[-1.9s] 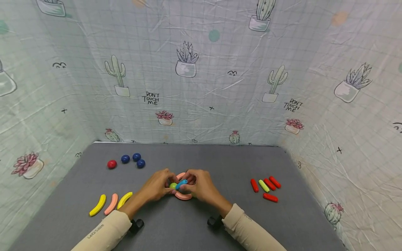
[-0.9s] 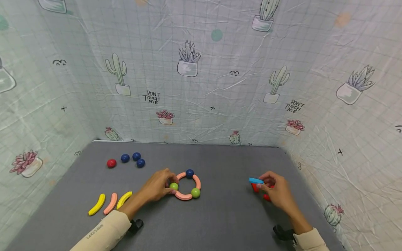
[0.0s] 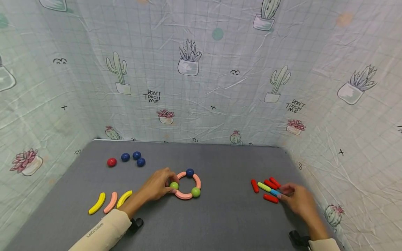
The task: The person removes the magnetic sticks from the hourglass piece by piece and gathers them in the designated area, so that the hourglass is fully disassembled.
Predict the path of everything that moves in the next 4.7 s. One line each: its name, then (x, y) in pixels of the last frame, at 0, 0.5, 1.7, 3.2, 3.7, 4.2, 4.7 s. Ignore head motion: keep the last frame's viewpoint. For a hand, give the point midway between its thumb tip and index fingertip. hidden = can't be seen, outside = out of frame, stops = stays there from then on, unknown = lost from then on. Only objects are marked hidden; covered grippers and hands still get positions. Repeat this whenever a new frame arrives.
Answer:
pink curved magnetic stick: (183, 196) (183, 196) (183, 191) (181, 194) (175, 194) (150, 193) (134, 193)
pink curved magnetic stick: (198, 180) (198, 180) hidden hidden hidden (199, 185) (193, 191)
pink curved magnetic stick: (181, 174) (181, 174) (186, 172) (188, 167) (190, 166) (190, 166) (196, 169)
green magnetic ball: (175, 185) (175, 185) (178, 182) (178, 170) (179, 168) (179, 168) (185, 167)
green magnetic ball: (196, 192) (196, 192) hidden (191, 188) (189, 187) (190, 188) (184, 189)
dark blue magnetic ball: (190, 172) (190, 172) (195, 171) (198, 170) (199, 170) (199, 171) hidden
left hand: (175, 188) (176, 187) (179, 183) (183, 196) (176, 195) (152, 194) (136, 195)
right hand: (277, 194) (235, 184) (181, 192) (187, 188) (186, 187) (195, 186) (188, 191)

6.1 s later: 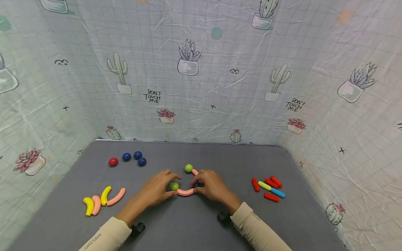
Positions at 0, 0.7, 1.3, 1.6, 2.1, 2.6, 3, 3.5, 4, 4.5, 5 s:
pink curved magnetic stick: (185, 192) (182, 192) (179, 192) (177, 190) (176, 190) (176, 190) (176, 191) (179, 195) (166, 196) (139, 191) (132, 194)
pink curved magnetic stick: (195, 172) (197, 173) (197, 175) (197, 181) (196, 190) stops
green magnetic ball: (188, 168) (192, 168) (194, 171) (197, 173) stops
green magnetic ball: (174, 186) (165, 185) (137, 167) (130, 164) stops
dark blue magnetic ball: (198, 185) (195, 187) (192, 190) (189, 192) stops
left hand: (177, 187) (169, 187) (140, 168) (132, 164) (131, 163) (145, 167) (176, 189) (180, 196) (168, 199) (142, 193) (137, 189)

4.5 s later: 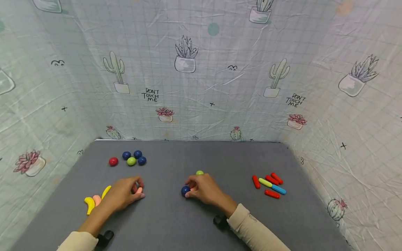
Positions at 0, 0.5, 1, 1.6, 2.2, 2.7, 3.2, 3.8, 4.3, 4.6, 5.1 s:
pink curved magnetic stick: (139, 190) (132, 194) (124, 197) (124, 197) (124, 197) (124, 197) (124, 197) (124, 197) (124, 197) (124, 197) hidden
pink curved magnetic stick: (193, 188) (195, 190) (194, 190) (190, 190) (187, 192) (185, 193) (185, 192) (181, 193) (181, 198) (170, 193) (136, 188)
green magnetic ball: (200, 173) (199, 173) (202, 181) (202, 183) (200, 188) (199, 190) (198, 190) (193, 191) (191, 191) stops
dark blue magnetic ball: (185, 190) (185, 191) (181, 189) (176, 186) (136, 167) (120, 165) stops
left hand: (142, 192) (137, 188) (180, 190) (180, 189) (139, 169) (123, 167) (127, 161) (178, 194) (182, 198) (172, 195) (138, 188)
right hand: (184, 191) (191, 190) (193, 187) (194, 190) (194, 191) (193, 193) (193, 192) (190, 193) (187, 193) stops

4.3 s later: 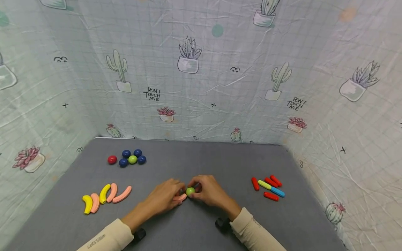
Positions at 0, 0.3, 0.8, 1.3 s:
pink curved magnetic stick: (180, 198) (169, 193) (136, 187) (134, 190)
green magnetic ball: (190, 192) (190, 191) (189, 191) (174, 181)
left hand: (182, 198) (171, 195) (138, 187) (133, 191)
right hand: (187, 193) (187, 193) (185, 193) (170, 183)

